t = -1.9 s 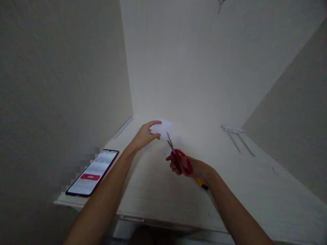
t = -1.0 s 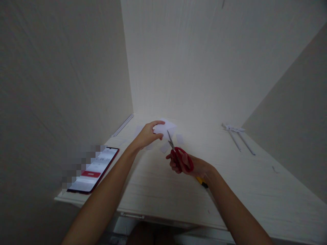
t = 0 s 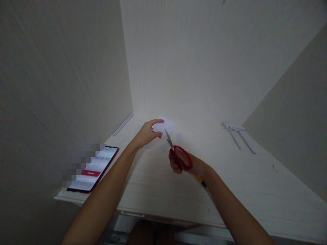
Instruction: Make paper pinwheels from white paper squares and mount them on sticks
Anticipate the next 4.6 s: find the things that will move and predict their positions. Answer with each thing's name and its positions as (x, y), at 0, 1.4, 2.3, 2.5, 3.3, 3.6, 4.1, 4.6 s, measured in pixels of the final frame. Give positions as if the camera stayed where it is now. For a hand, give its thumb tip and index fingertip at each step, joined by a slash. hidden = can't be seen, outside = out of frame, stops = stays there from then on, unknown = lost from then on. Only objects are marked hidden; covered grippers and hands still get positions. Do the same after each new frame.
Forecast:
red-handled scissors: (176, 151) (176, 151) (176, 151) (176, 152) (187, 140) (195, 138) (187, 139) (179, 152)
creased white paper square: (164, 127) (163, 127) (163, 127) (163, 126) (170, 145) (176, 138) (162, 124) (160, 124)
left hand: (162, 135)/(164, 122) (162, 134)/(164, 122) (161, 135)/(164, 122) (160, 134)/(163, 122) (167, 144)/(173, 142) (175, 141)/(178, 132) (162, 130)/(159, 123) (160, 129)/(158, 121)
right hand: (176, 147)/(172, 158) (175, 147)/(173, 158) (175, 147)/(173, 159) (176, 149)/(173, 160) (176, 148)/(182, 144) (181, 142)/(189, 141) (181, 140)/(183, 141) (176, 150)/(170, 156)

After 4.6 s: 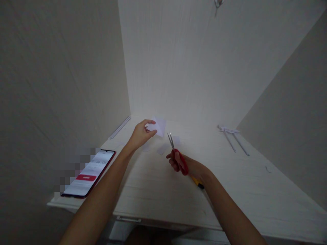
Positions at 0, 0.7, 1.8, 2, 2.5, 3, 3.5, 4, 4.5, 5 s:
creased white paper square: (157, 127) (162, 132) stops
left hand: (157, 132)/(155, 124) (161, 137)/(160, 130) stops

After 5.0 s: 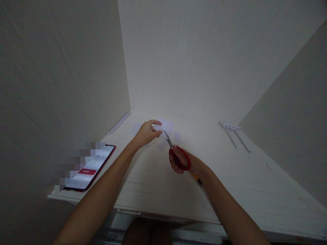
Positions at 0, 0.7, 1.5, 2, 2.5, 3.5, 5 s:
red-handled scissors: (174, 151) (176, 152) (190, 137) (189, 138) (180, 144) hidden (174, 150)
creased white paper square: (163, 127) (157, 122) (172, 138) (168, 129) (160, 120) (162, 120) (165, 125)
left hand: (162, 132)/(162, 125) (154, 127)/(155, 119) (166, 137)/(172, 130) (168, 132)/(167, 127) (158, 126)/(159, 119) (157, 125)/(160, 117) (162, 130)/(165, 122)
right hand: (174, 145)/(171, 159) (177, 147)/(173, 160) (177, 141)/(184, 142) (181, 137)/(182, 142) (171, 151)/(176, 147) unknown

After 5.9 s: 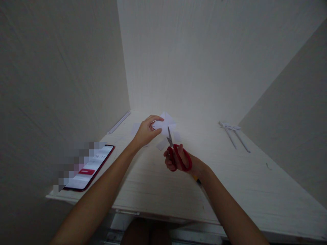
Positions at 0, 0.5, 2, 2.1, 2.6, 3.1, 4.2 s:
creased white paper square: (165, 125) (164, 124) (163, 124) (163, 124) (163, 125) (164, 123) (175, 136)
left hand: (161, 129)/(164, 122) (161, 129)/(165, 121) (161, 130)/(165, 122) (161, 130)/(165, 122) (161, 130)/(165, 122) (159, 128)/(162, 120) (171, 137)/(175, 130)
right hand: (179, 143)/(166, 155) (178, 142)/(167, 155) (174, 143)/(171, 157) stops

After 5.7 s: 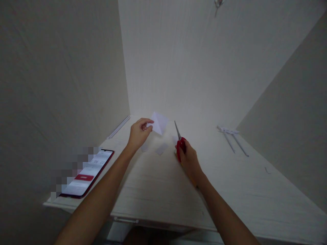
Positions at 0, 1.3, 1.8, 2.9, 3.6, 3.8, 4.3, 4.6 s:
red-handled scissors: (180, 142) (173, 154) stops
creased white paper square: (158, 124) (162, 129) stops
left hand: (151, 127)/(154, 123) (158, 131)/(159, 129) stops
right hand: (177, 146)/(178, 144) (174, 151)/(164, 160) (174, 150)/(165, 160) (174, 149)/(165, 161) (174, 148)/(166, 161) (174, 148)/(167, 161) (173, 149)/(168, 162) (173, 149)/(170, 163)

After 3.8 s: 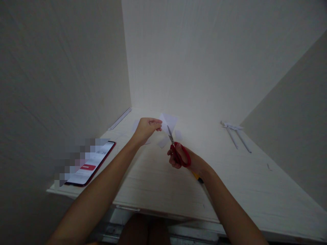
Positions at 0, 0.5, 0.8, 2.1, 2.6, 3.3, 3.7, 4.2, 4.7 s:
red-handled scissors: (175, 147) (175, 147) (175, 147) (179, 145) (209, 156) (212, 160) stops
creased white paper square: (168, 123) (168, 123) (168, 123) (165, 121) (155, 149) (161, 164) (158, 167) stops
left hand: (161, 125)/(164, 123) (162, 126)/(163, 123) (161, 126)/(163, 123) (159, 121)/(160, 120) (147, 152)/(148, 151) (154, 172)/(157, 170) (153, 179)/(159, 173) stops
right hand: (178, 142)/(170, 155) (176, 142)/(171, 156) (177, 142)/(172, 156) (179, 148)/(174, 156) (208, 158)/(211, 162) (169, 158)/(168, 156) (161, 161)/(160, 157) (161, 159)/(159, 157) (161, 163)/(159, 164)

